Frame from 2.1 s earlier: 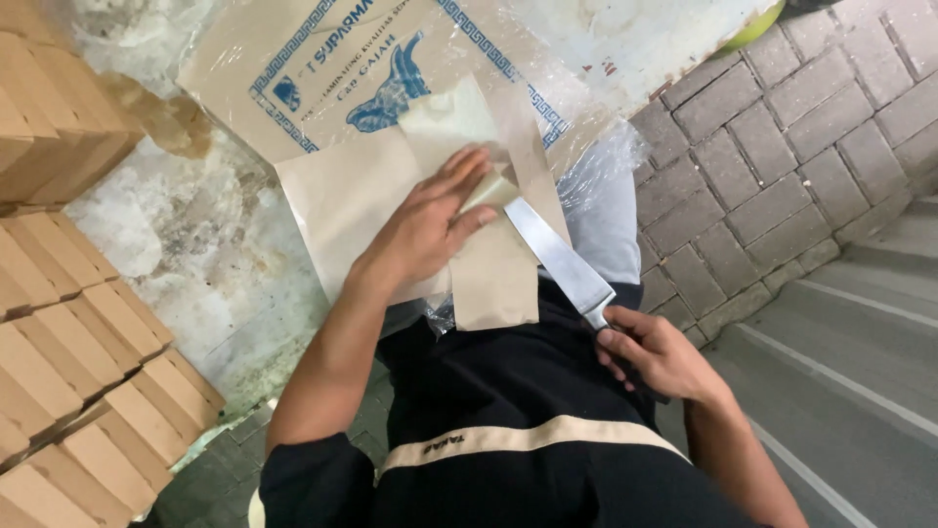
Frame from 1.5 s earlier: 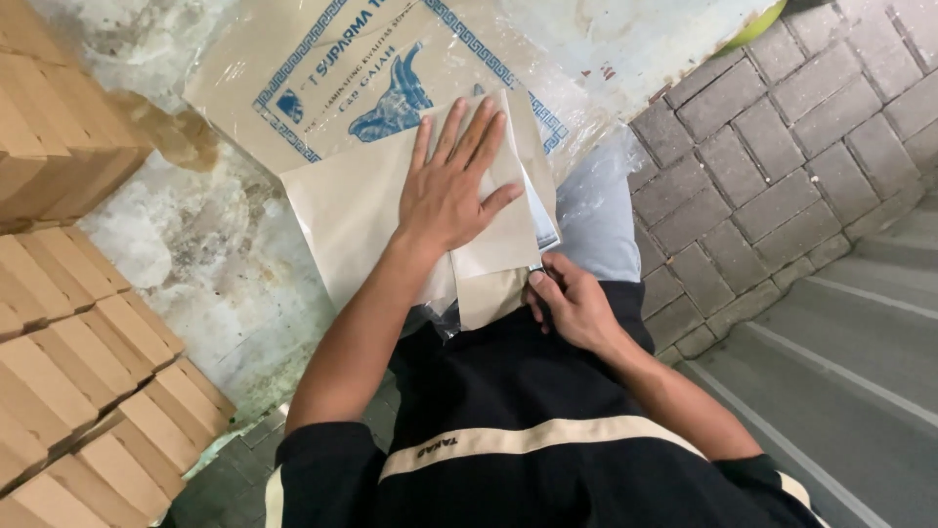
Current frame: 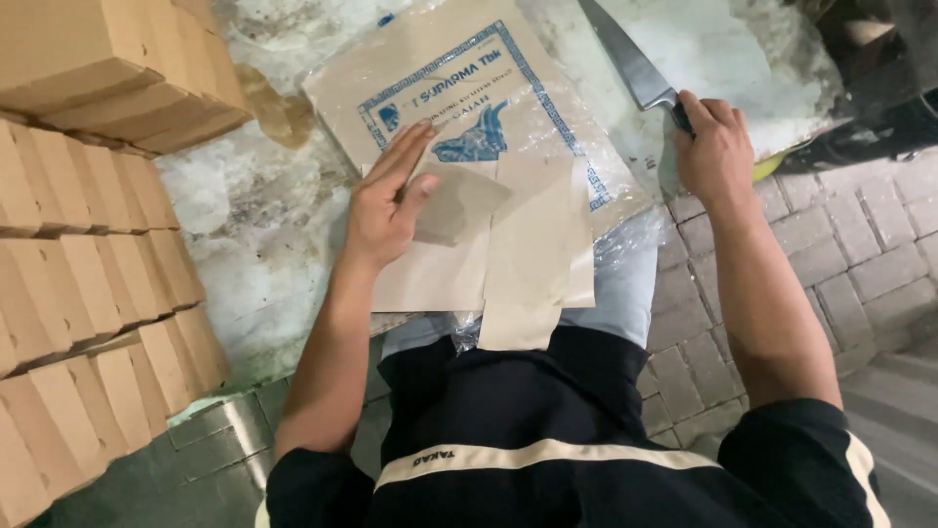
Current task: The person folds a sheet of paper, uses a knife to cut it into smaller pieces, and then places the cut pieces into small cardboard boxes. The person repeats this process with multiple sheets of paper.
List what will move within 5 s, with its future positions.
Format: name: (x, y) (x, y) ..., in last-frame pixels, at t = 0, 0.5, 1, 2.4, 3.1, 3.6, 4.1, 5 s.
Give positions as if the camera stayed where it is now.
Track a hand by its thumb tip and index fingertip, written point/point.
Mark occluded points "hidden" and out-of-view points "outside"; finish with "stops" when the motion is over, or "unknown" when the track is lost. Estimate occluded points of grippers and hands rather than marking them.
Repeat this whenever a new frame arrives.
small cardboard box: hidden hidden hidden (471, 50) (459, 16) (471, 38) (472, 41) (486, 64)
cut piece of brown paper: (457, 202) (406, 207) (406, 207) (406, 207) (468, 70) (478, 92) (483, 104) (481, 119)
left hand: (433, 178)/(431, 133) (291, 339)/(336, 395) (377, 301)/(385, 297) (389, 112)/(375, 110) (404, 92)/(380, 84) (436, 119)/(409, 99) (444, 129)/(443, 125) (409, 4)/(387, 38)

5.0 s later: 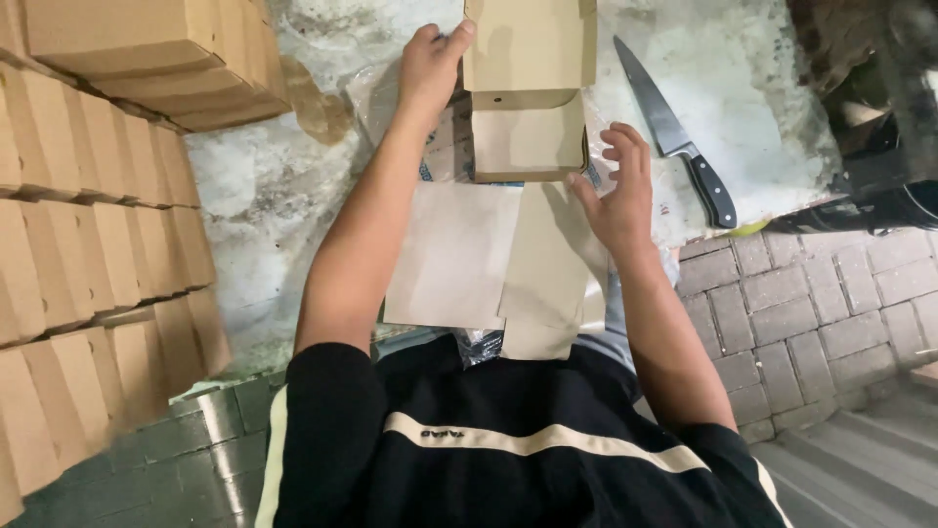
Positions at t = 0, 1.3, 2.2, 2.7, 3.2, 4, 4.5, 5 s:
small cardboard box: (528, 91) (527, 157) outside stops
small cardboard box: hidden hidden hidden hidden hidden (532, 171) (527, 152) (527, 152)
cut piece of brown paper: (551, 261) (551, 261) (551, 261) (551, 261) (551, 261) (551, 261) (551, 261) (667, 220)
left hand: (466, 25)/(438, 52) (522, 229)/(498, 198) (136, 65)/outside (512, 291)/(514, 271) (506, 267)/(498, 232) (495, 118)/(470, 147) (487, 164)/(477, 146) (473, 235)/(475, 239)
right hand: (571, 179)/(601, 138) (600, 181)/(594, 156) (555, 201)/(554, 167) unknown

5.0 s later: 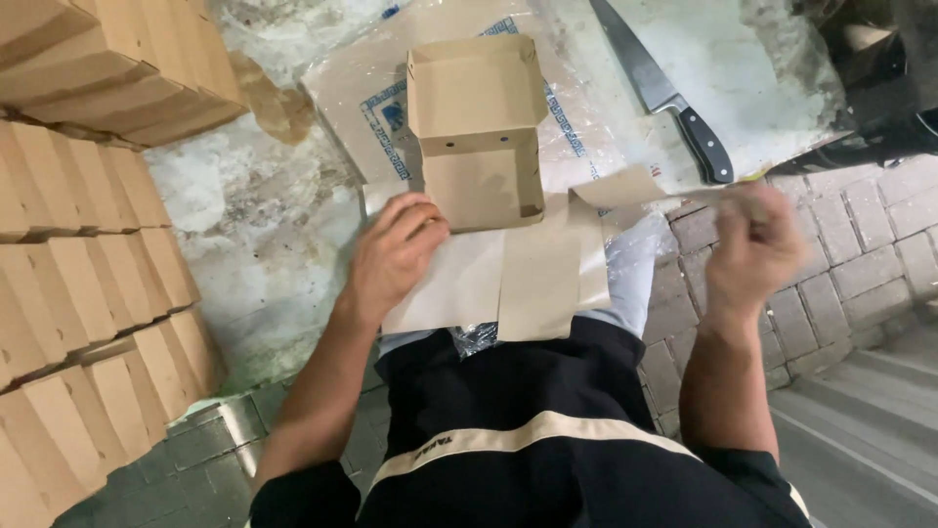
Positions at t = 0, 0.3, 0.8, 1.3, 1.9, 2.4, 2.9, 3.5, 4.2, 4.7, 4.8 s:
small cardboard box: (476, 135) (476, 135) (476, 135) (476, 135) (478, 147) (473, 144) (480, 138) (487, 184) (328, 200) (171, 175) (177, 167)
cut piece of brown paper: (645, 188) (577, 220) (559, 202) (514, 182) (489, 195) (487, 195) (494, 189) hidden hidden hidden hidden
left hand: (443, 224)/(445, 228) (440, 226)/(439, 182) (476, 210)/(467, 182) (456, 205)/(425, 180) (443, 211)/(434, 198) (452, 215)/(438, 197) (406, 124)/(382, 68) (462, 251)/(465, 206) (343, 241)/(289, 214) (252, 203)/(234, 178) (251, 195)/(233, 169)
right hand: (725, 200)/(721, 203) (629, 234)/(649, 202) (632, 197)/(621, 176) (574, 185)/(583, 190) (550, 198)/(543, 187) (534, 205)/(535, 169) (543, 220)/(558, 171) (554, 226)/(572, 181) (422, 178)/(434, 161) (329, 223)/(315, 194) (388, 217)/(372, 189)

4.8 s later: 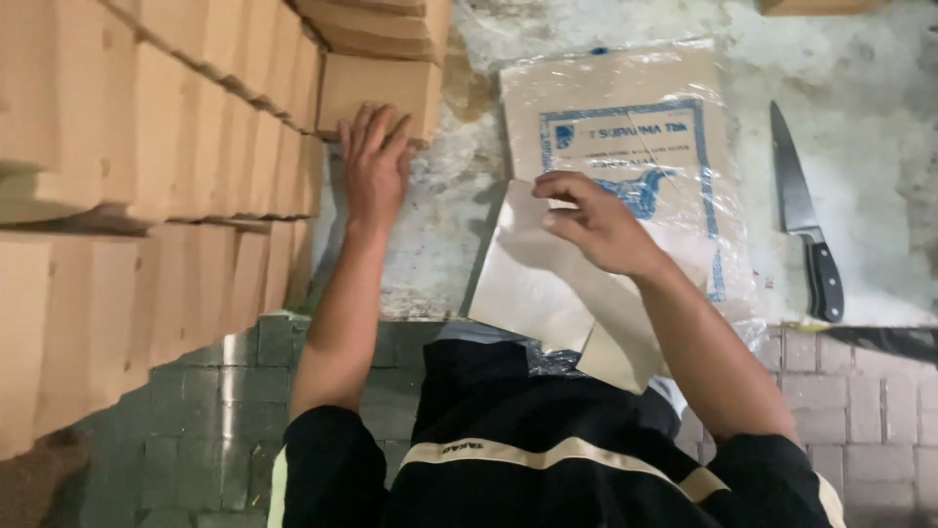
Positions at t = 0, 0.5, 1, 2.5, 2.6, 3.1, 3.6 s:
small cardboard box: hidden hidden hidden (644, 213) (635, 201) (549, 165) (572, 184)
strip of brown paper: (627, 340) (655, 304) (637, 261) hidden hidden (673, 216) (678, 216)
large sheet of brown paper: (545, 276) (554, 257) (547, 239) (614, 146) stops
left hand: (409, 147)/(412, 119) (625, 373)/(648, 321) (603, 332)/(619, 306) (607, 182)/(603, 175) (593, 150)/(576, 137) (515, 116)/(513, 103) (537, 132)/(536, 125)
right hand: (547, 217)/(541, 188) (703, 318)/(720, 299) unknown

